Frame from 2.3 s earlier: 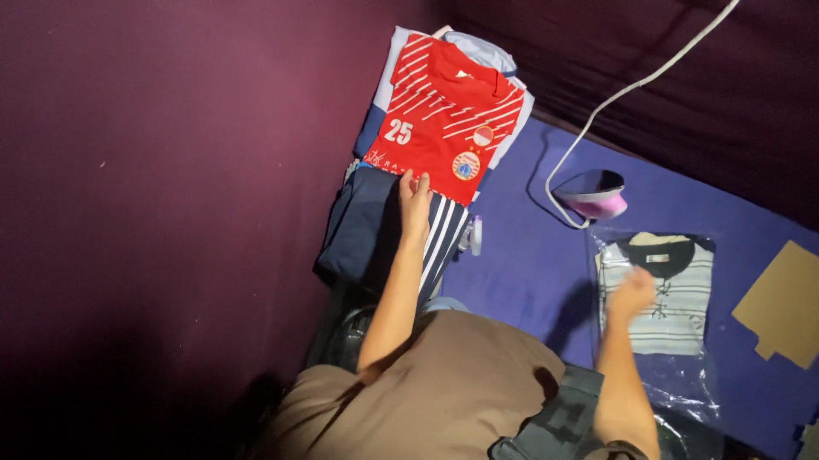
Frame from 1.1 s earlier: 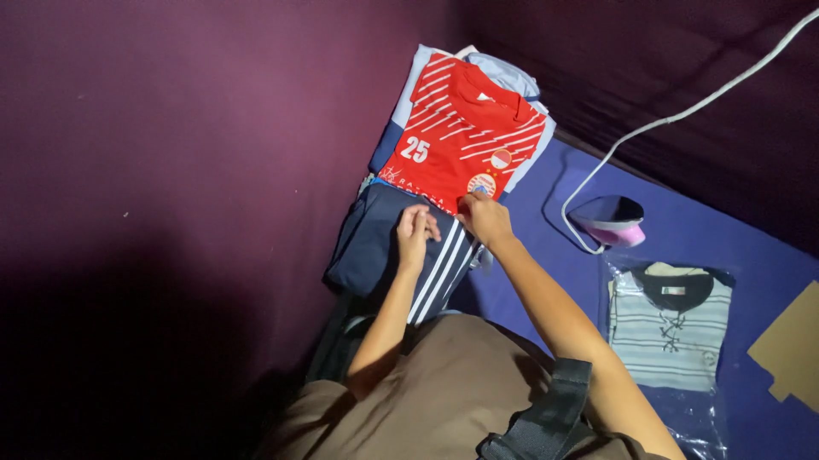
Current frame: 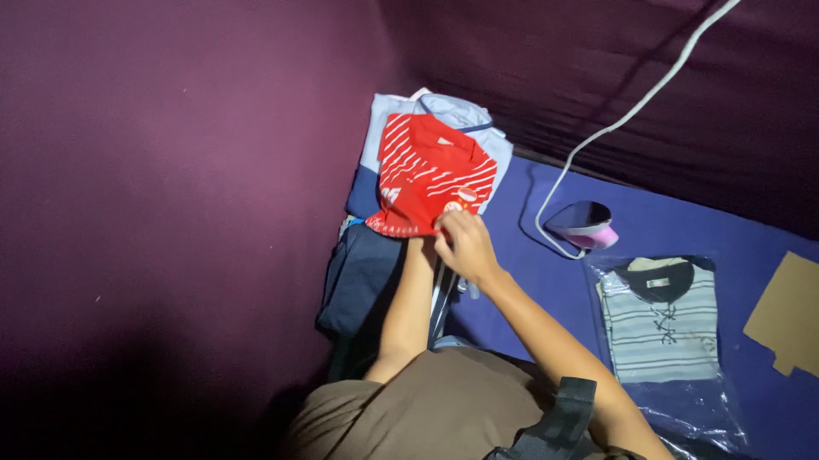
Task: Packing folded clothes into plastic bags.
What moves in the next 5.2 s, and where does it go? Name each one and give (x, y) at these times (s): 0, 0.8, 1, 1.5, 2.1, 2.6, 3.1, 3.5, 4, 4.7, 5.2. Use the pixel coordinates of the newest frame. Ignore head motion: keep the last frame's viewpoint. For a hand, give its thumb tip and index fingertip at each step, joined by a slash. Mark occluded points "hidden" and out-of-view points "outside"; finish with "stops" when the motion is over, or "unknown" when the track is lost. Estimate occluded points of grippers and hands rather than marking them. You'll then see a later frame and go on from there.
red number 25 jersey: (431, 176) (499, 200) (548, 231) (616, 306) (715, 386) (660, 376) (630, 369) (649, 394) (614, 378) (618, 394) (626, 393)
left hand: (427, 188)/(447, 180) (435, 201)/(468, 191) (474, 211)/(511, 204) (579, 265)/(619, 263) (692, 340)/(694, 341) (652, 347)/(645, 335) (625, 357)/(622, 337) (641, 410)/(646, 390) (613, 385)/(621, 368) (618, 397)/(634, 378) (640, 419)/(646, 393)
right hand: (441, 236)/(442, 228) (553, 270)/(547, 256) (628, 279)/(607, 252) (745, 365)/(759, 346) outside (718, 372)/(719, 361) (691, 377)/(692, 371) (712, 433)/(719, 425) (670, 399)/(669, 390) (649, 398)/(644, 395) (642, 402)/(642, 410)

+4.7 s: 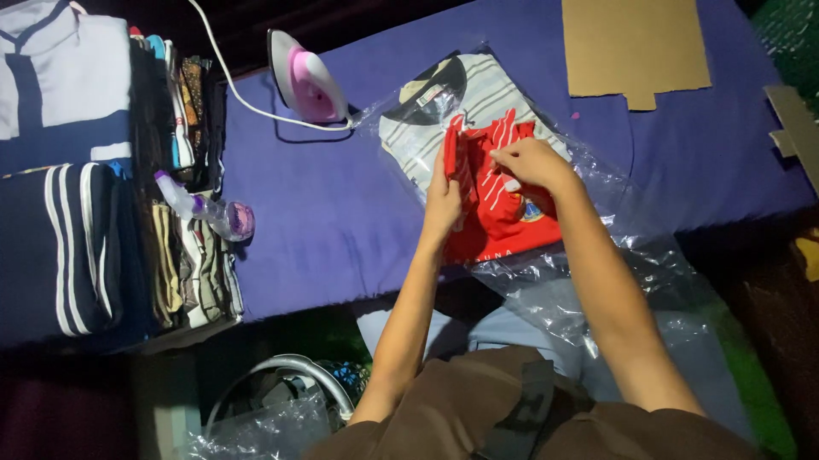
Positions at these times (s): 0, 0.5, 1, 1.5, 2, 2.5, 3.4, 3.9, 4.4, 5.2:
red number 25 jersey: (496, 194) (494, 181) (634, 145) (818, 312) (725, 352) (623, 253) (533, 160) (510, 128) (508, 117) (494, 126)
clear plastic bag: (537, 243) (537, 243) (537, 243) (537, 243) (518, 198) (528, 192) (543, 195) (554, 191) (562, 191) (573, 203)
left hand: (452, 183)/(446, 138) (491, 188)/(466, 141) (542, 242)/(540, 222) (641, 345)/(675, 298) (655, 289)/(649, 278) (699, 301)/(688, 289) (730, 357)/(725, 346) (724, 369)/(742, 368) (689, 392)/(747, 360) (465, 215)/(460, 206)
right hand: (493, 152)/(496, 158) (476, 161)/(499, 178) (637, 184)/(638, 185) outside (743, 377)/(754, 384) (647, 296)/(658, 277) (543, 139)/(541, 125) (508, 95)/(506, 82) (499, 79)/(495, 67) (458, 127)/(462, 117)

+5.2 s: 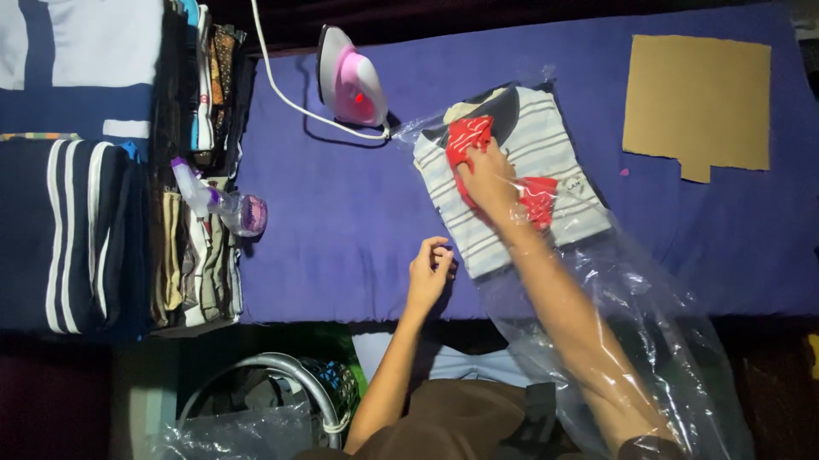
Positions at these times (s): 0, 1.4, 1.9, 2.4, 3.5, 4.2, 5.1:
red number 25 jersey: (493, 172) (505, 174) (507, 169) (503, 168) (509, 187) (511, 183) (503, 178)
left hand: (450, 253)/(447, 243) (449, 254)/(445, 243) (448, 253)/(445, 243) (446, 251)/(443, 242) (445, 255)/(442, 246) (447, 259)/(444, 250) (452, 257)/(446, 264)
right hand: (457, 167)/(464, 158) (527, 144)/(523, 115) (530, 138)/(534, 97) (539, 174)/(549, 134) (464, 234)/(454, 209) (441, 182)/(438, 156) (442, 247)/(435, 216)

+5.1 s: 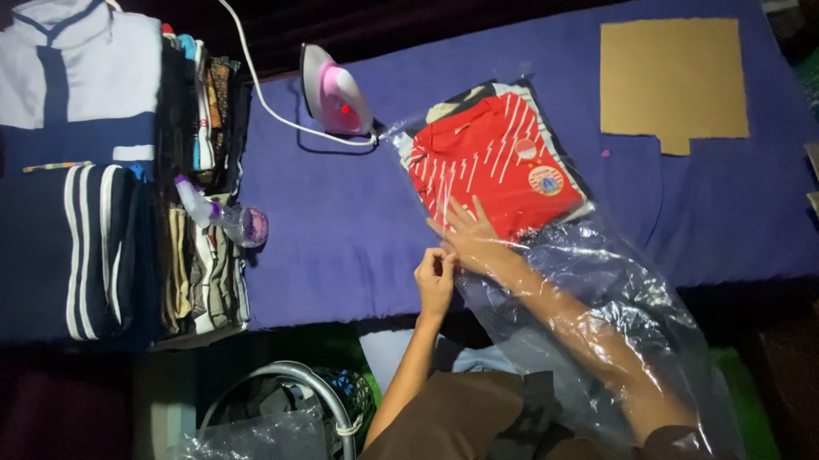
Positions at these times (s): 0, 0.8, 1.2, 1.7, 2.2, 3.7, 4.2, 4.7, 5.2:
left hand: (452, 253)/(447, 260) (453, 255)/(447, 262) (452, 255)/(447, 261) (450, 256)/(446, 261) (453, 256)/(448, 261) (454, 261)/(448, 266) (454, 264)/(449, 269) (460, 276)/(458, 293) (465, 279)/(470, 292)
right hand: (442, 244)/(432, 216) (560, 189)/(575, 186) (574, 187)/(585, 192) (584, 190)/(586, 187) (501, 214)/(519, 173) (446, 148)/(452, 113) (447, 146)/(454, 114) (515, 192)/(532, 158) (584, 272)/(596, 250)

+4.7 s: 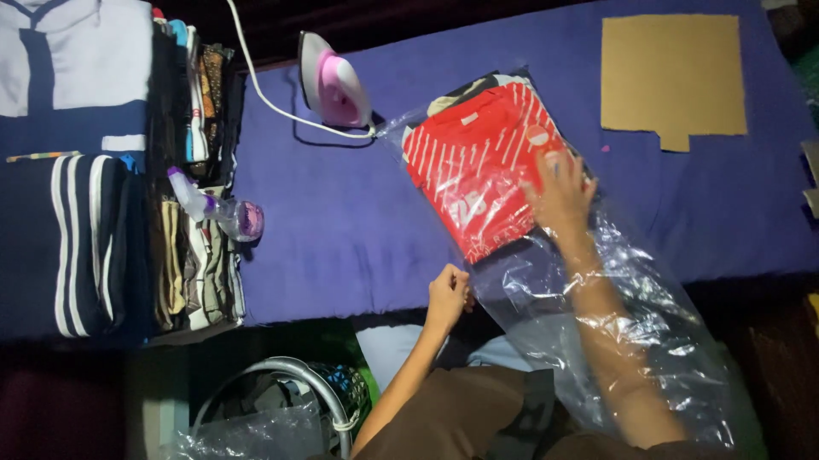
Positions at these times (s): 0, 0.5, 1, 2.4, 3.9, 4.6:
red number 25 jersey: (489, 166) (567, 122) stops
light blue and navy collared shirt: (67, 79) (67, 79) (67, 79) (67, 79) outside outside
clear plastic bag: (544, 253) (540, 259) (534, 248) (596, 162) stops
left hand: (464, 267)/(463, 284) (469, 271)/(475, 284) (465, 271)/(472, 285) (422, 226)/(432, 231) outside outside
right hand: (521, 184)/(538, 150) (589, 264)/(601, 242) (695, 324)/(700, 297) (617, 194)/(628, 185) (77, 65)/(104, 73) outside

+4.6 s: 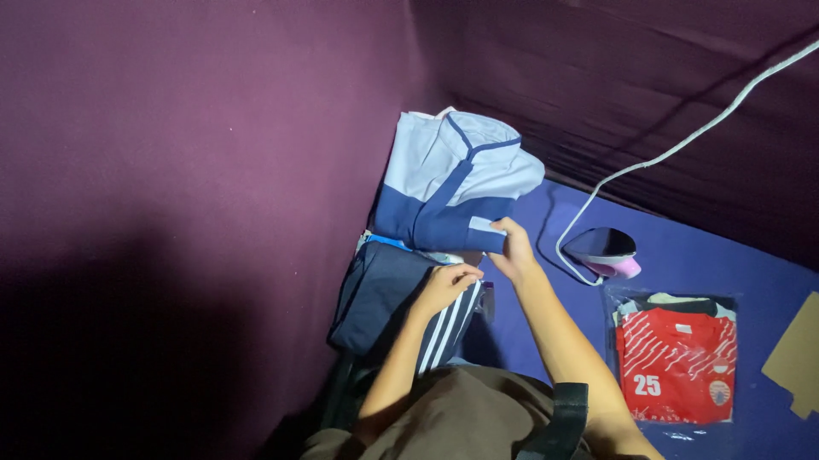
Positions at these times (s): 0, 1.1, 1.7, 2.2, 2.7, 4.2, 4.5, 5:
light blue and navy collared shirt: (456, 183) (509, 247) (597, 319) (691, 378) (694, 384) (582, 405) (583, 417) (586, 416)
left hand: (474, 275)/(479, 272) (479, 262)/(485, 258) (484, 289)/(490, 291) (544, 325)/(549, 332) (596, 322)/(604, 335) (521, 388)/(507, 370) (520, 387)/(510, 375) (522, 389)/(506, 367)
right hand: (494, 224)/(486, 223) (522, 327)/(514, 315) (634, 335)/(613, 316) (732, 400)/(725, 376) (743, 381)/(736, 364) (614, 381)/(625, 367) (614, 394)/(632, 378) (609, 395)/(605, 387)

